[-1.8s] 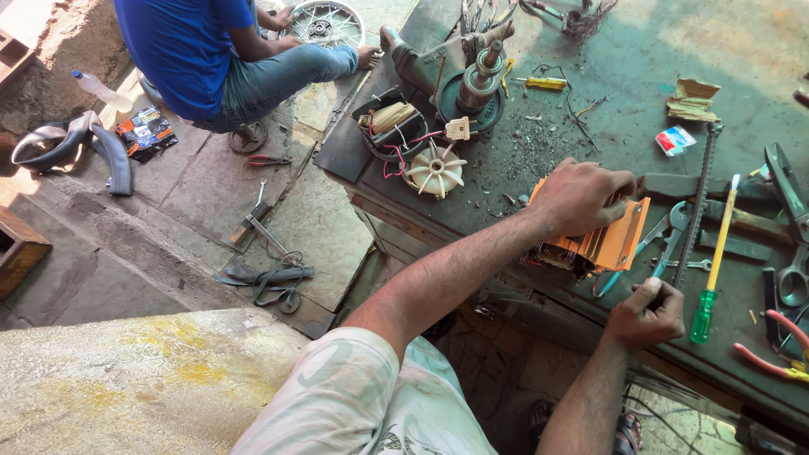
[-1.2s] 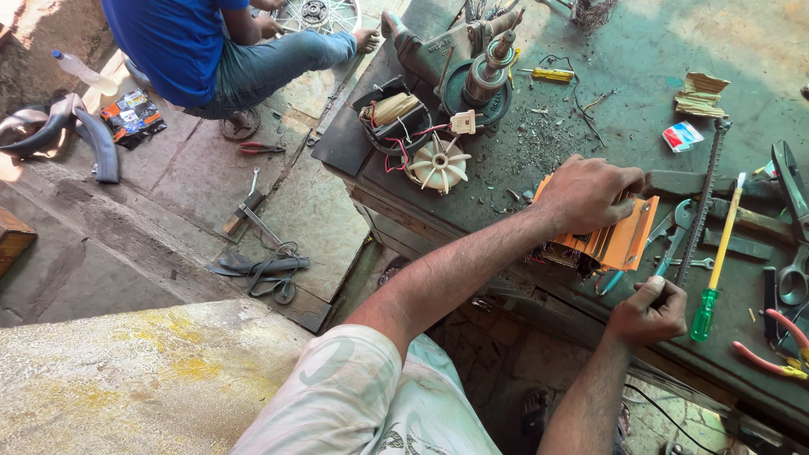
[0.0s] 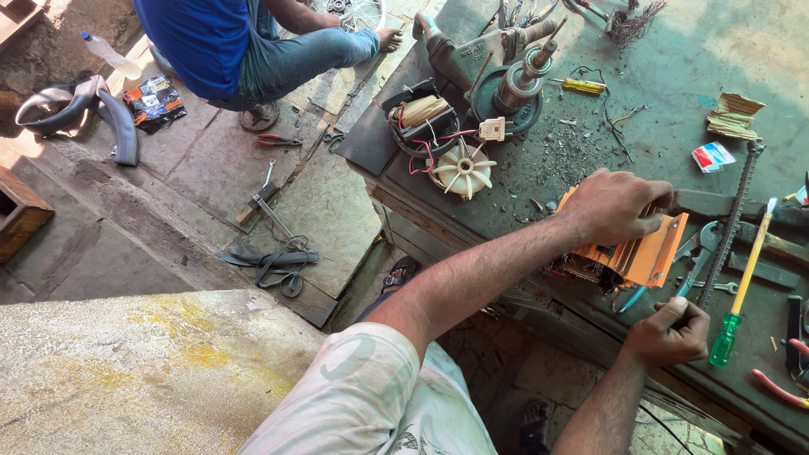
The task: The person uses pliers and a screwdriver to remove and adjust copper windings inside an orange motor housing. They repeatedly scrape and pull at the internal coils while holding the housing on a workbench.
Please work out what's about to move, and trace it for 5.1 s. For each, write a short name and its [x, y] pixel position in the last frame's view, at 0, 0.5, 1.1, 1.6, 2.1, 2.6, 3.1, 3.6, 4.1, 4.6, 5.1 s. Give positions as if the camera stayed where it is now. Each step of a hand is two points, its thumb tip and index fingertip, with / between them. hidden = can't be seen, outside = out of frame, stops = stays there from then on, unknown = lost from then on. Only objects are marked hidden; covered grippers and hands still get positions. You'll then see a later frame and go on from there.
orange finned motor housing: [622, 244] [622, 244] [622, 244] [623, 243] [623, 243] [623, 240] [620, 237] [620, 234] [618, 231] stops
left hand: [660, 221]/[662, 204] [660, 221]/[661, 206] [661, 220]/[659, 206] [663, 218]/[659, 207] [661, 218]/[658, 205] [660, 216]/[657, 202] [659, 213]/[657, 198] [659, 210]/[657, 195] [656, 206]/[653, 192] [656, 201]/[652, 188] [655, 199]/[652, 184]
right hand: [686, 301]/[672, 304] [685, 301]/[674, 304] [687, 300]/[676, 302] [688, 301]/[676, 301] [687, 300]/[675, 302] [688, 295]/[674, 299] [687, 290]/[674, 297] [688, 286]/[675, 293] [687, 283]/[674, 290] stops

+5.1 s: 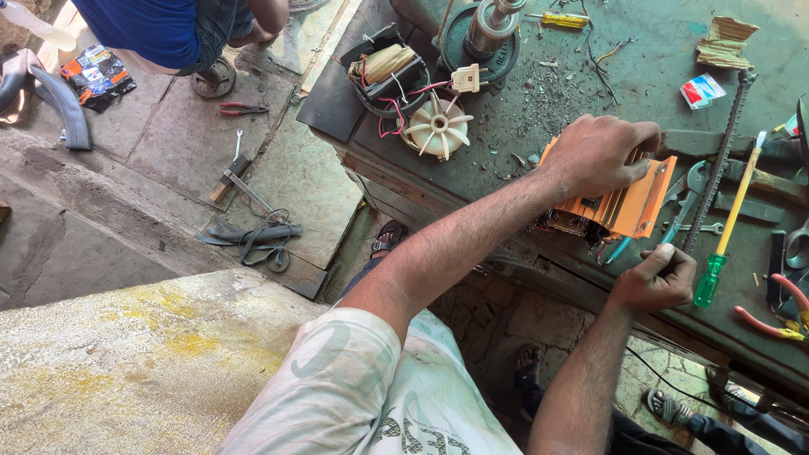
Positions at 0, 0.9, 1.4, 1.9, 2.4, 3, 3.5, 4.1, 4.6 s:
orange finned motor housing: [605, 193] [604, 188] [605, 187] [617, 243] [594, 351] [540, 335] [505, 326] [429, 143] [408, 104]
left hand: [647, 165]/[644, 149] [646, 159]/[645, 142] [646, 158]/[643, 141] [657, 220]/[658, 203] [626, 318]/[624, 300] [587, 322]/[582, 297] [552, 315]/[544, 291] [456, 126]/[458, 111] [427, 95]/[431, 74]
right hand: [674, 243]/[660, 251] [673, 238]/[660, 246] [674, 237]/[660, 243] [679, 288]/[670, 291] [654, 366]/[646, 364] [621, 375]/[611, 373] [584, 369]/[582, 367] [490, 176]/[510, 196] [455, 117]/[480, 139]

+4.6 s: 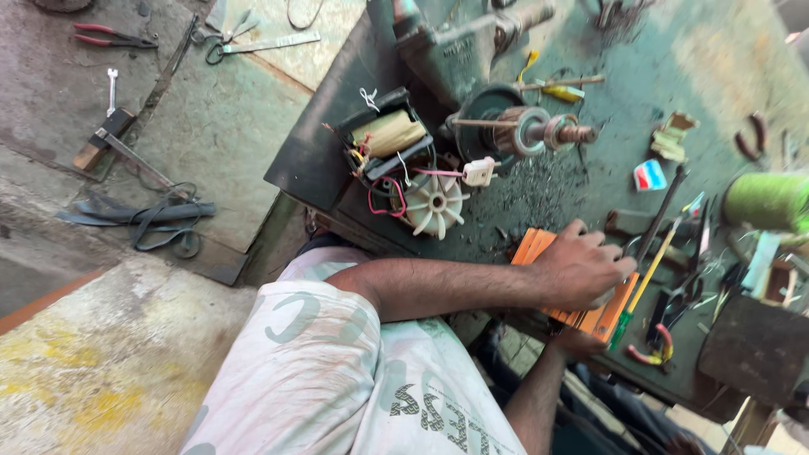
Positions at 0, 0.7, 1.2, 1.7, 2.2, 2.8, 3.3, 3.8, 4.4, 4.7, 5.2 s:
orange finned motor housing: [574, 286] [567, 312] [592, 306] [607, 322] [607, 321] [603, 318] [597, 318] [609, 320] [608, 321] [605, 322] [586, 323]
left hand: [604, 290]/[613, 271] [596, 320]/[606, 300] [616, 314]/[634, 298] [632, 318]/[640, 304] [632, 313]/[638, 303] [629, 312]/[634, 302] [612, 307]/[586, 284] [625, 300]/[604, 285] [625, 289]/[606, 284] [621, 319]/[606, 283] [589, 370]/[594, 325]
right hand: [602, 290]/[615, 309] [599, 315]/[612, 344] [616, 306]/[625, 314] [655, 326]/[645, 331] [650, 326]/[639, 331] [642, 327]/[630, 331] [640, 328]/[630, 333] [642, 328]/[631, 335] [645, 328]/[632, 333] [642, 328]/[630, 332] [646, 319]/[630, 326]

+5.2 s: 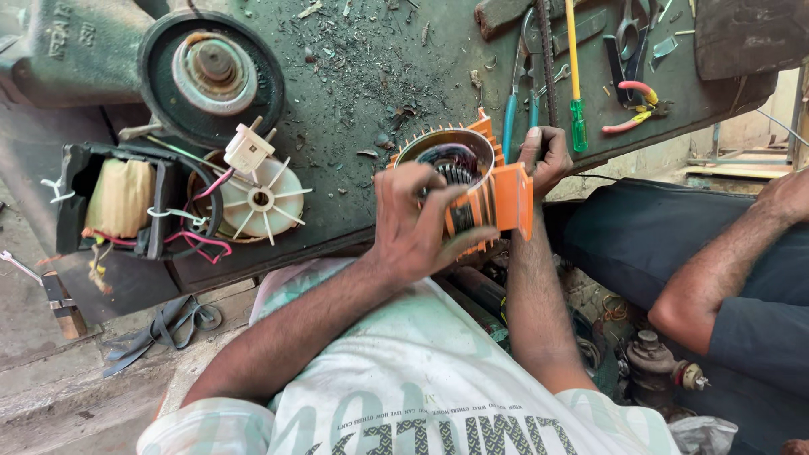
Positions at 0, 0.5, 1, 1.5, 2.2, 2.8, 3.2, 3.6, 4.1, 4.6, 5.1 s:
orange finned motor housing: [458, 187] [458, 160] [445, 173] [457, 176] [465, 169] [458, 174] [454, 172] [437, 174] [433, 173] [432, 168] [432, 165]
left hand: [494, 237]/[462, 188] [459, 201]/[423, 142] [492, 125]/[496, 103] [407, 139]/[412, 80] [523, 236]/[544, 135] [523, 208]/[534, 131] [518, 210]/[527, 130] [512, 213]/[513, 127] [507, 212]/[512, 124] [503, 205]/[506, 119] [502, 202]/[504, 119]
right hand: [541, 109]/[534, 126] [543, 115]/[537, 127] [538, 125]/[533, 136] [543, 131]/[538, 140] [665, 292]/[654, 294] [648, 446]/[666, 454] [617, 421]/[661, 450] outside outside outside outside

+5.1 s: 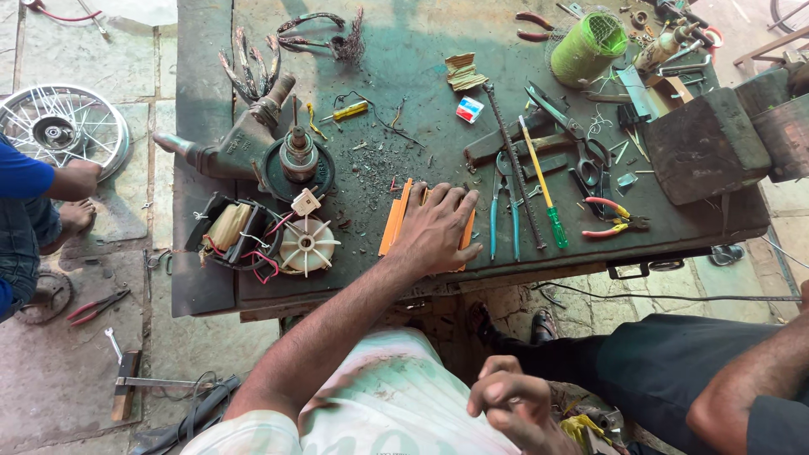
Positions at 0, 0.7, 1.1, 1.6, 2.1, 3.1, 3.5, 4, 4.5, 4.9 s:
orange finned motor housing: [427, 225] [429, 231] [434, 221] [443, 214] [444, 213] [441, 213] [435, 205] stops
long yellow screwdriver with green handle: [541, 181] [545, 191] [553, 198] [550, 295] [525, 299] [515, 296] [501, 285] [489, 287] [510, 301] [521, 302]
left hand: [476, 250]/[470, 191] [469, 270]/[470, 214] [456, 263]/[472, 206] [472, 224]/[465, 186] [475, 214]/[462, 185] [484, 205]/[466, 181] [452, 244]/[484, 171] [429, 243]/[469, 176] [432, 237]/[471, 170] [442, 253]/[481, 181]
right hand: outside/[492, 410] [551, 226]/[568, 206] [556, 218]/[565, 209] [574, 340]/[581, 319] [540, 338]/[541, 305] [535, 342]/[542, 317] [526, 335]/[537, 309] [516, 339]/[525, 313] [539, 359]/[549, 331] [549, 359]/[559, 334]

